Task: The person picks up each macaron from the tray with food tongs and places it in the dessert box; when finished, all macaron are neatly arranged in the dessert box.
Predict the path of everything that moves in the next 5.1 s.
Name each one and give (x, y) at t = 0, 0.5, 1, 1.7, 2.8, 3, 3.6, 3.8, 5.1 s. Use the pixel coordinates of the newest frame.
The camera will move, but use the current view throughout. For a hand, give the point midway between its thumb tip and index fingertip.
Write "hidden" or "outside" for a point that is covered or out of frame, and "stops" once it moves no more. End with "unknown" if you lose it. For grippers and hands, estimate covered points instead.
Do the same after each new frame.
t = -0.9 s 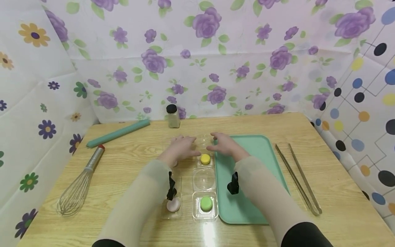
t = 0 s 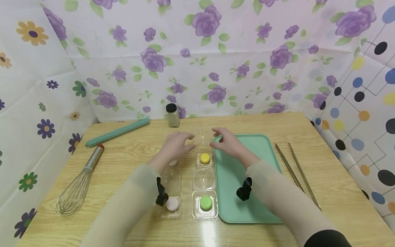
clear plastic dessert box lid: (203, 137) (203, 134) (205, 140) (205, 138) (205, 139) (205, 139) (204, 139) (204, 139) (204, 148)
left hand: (193, 141) (193, 141) (195, 142) (196, 140) (197, 138) (196, 137) (196, 138) (198, 139) (198, 148)
right hand: (208, 135) (210, 135) (209, 136) (209, 138) (210, 137) (210, 133) (209, 132) (209, 132) (207, 147)

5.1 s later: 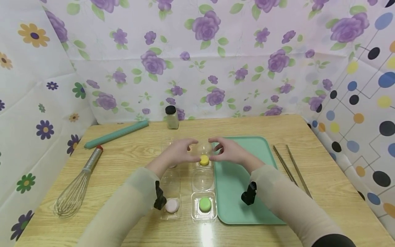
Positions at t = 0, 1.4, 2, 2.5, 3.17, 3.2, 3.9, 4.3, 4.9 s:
left hand: (198, 149) (197, 154) (196, 154) (197, 154) (197, 153) (197, 153) (197, 153) (197, 151) (173, 146)
right hand: (206, 149) (205, 154) (205, 154) (206, 155) (207, 154) (207, 154) (207, 153) (207, 151) (194, 147)

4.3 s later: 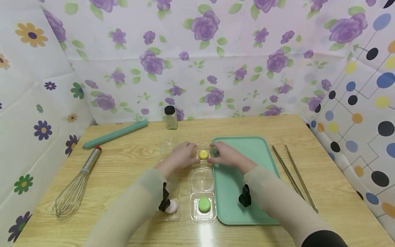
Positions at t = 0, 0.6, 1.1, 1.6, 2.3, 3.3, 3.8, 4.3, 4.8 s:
clear plastic dessert box lid: (169, 145) (169, 145) (169, 145) (169, 145) (172, 141) (177, 144) (177, 144) (177, 145) (172, 144)
left hand: (196, 151) (172, 146) (160, 148) (163, 147) (166, 144) (170, 149) (171, 145) stops
right hand: (207, 151) (193, 147) (183, 144) (176, 145) (178, 142) (182, 140) (181, 143) (181, 142) (179, 134)

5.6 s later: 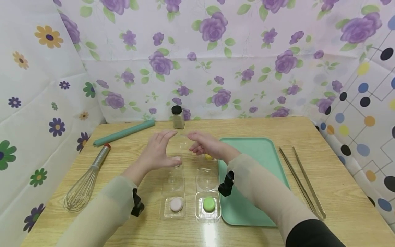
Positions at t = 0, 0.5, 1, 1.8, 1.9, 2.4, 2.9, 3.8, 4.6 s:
clear plastic dessert box lid: (180, 144) (179, 149) (177, 153) (175, 158) (175, 158) (175, 158) (176, 157) stops
left hand: (177, 147) (176, 147) (174, 152) (168, 156) stops
right hand: (185, 136) (182, 147) (179, 153) (173, 158) (173, 158) (174, 157) (175, 156) (177, 156) (179, 153)

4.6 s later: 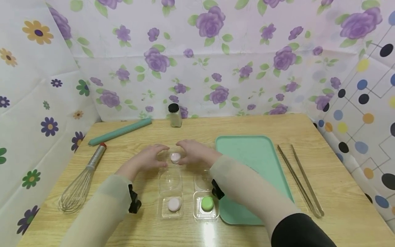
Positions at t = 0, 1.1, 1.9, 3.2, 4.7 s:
left hand: (167, 155) (192, 171) (198, 175) (195, 168) (200, 171)
right hand: (176, 153) (209, 170) (210, 174) (209, 165) (209, 169)

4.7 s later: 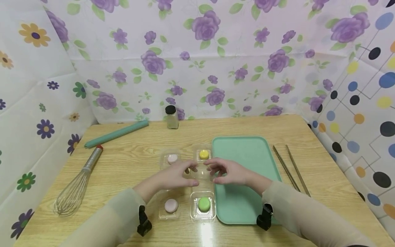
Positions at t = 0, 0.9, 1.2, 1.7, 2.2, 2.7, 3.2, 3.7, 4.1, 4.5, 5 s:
clear plastic dessert box lid: (203, 174) (203, 182) (202, 187) (203, 200) (203, 203) (203, 197) stops
left hand: (196, 171) (198, 180) (195, 186) (194, 199) (195, 201) (197, 196) (197, 198) (197, 195) (197, 194) (193, 189) (173, 182)
right hand: (206, 170) (207, 181) (205, 186) (205, 200) (205, 202) (206, 197) (206, 198) (206, 195) (207, 196) (206, 187) (192, 180)

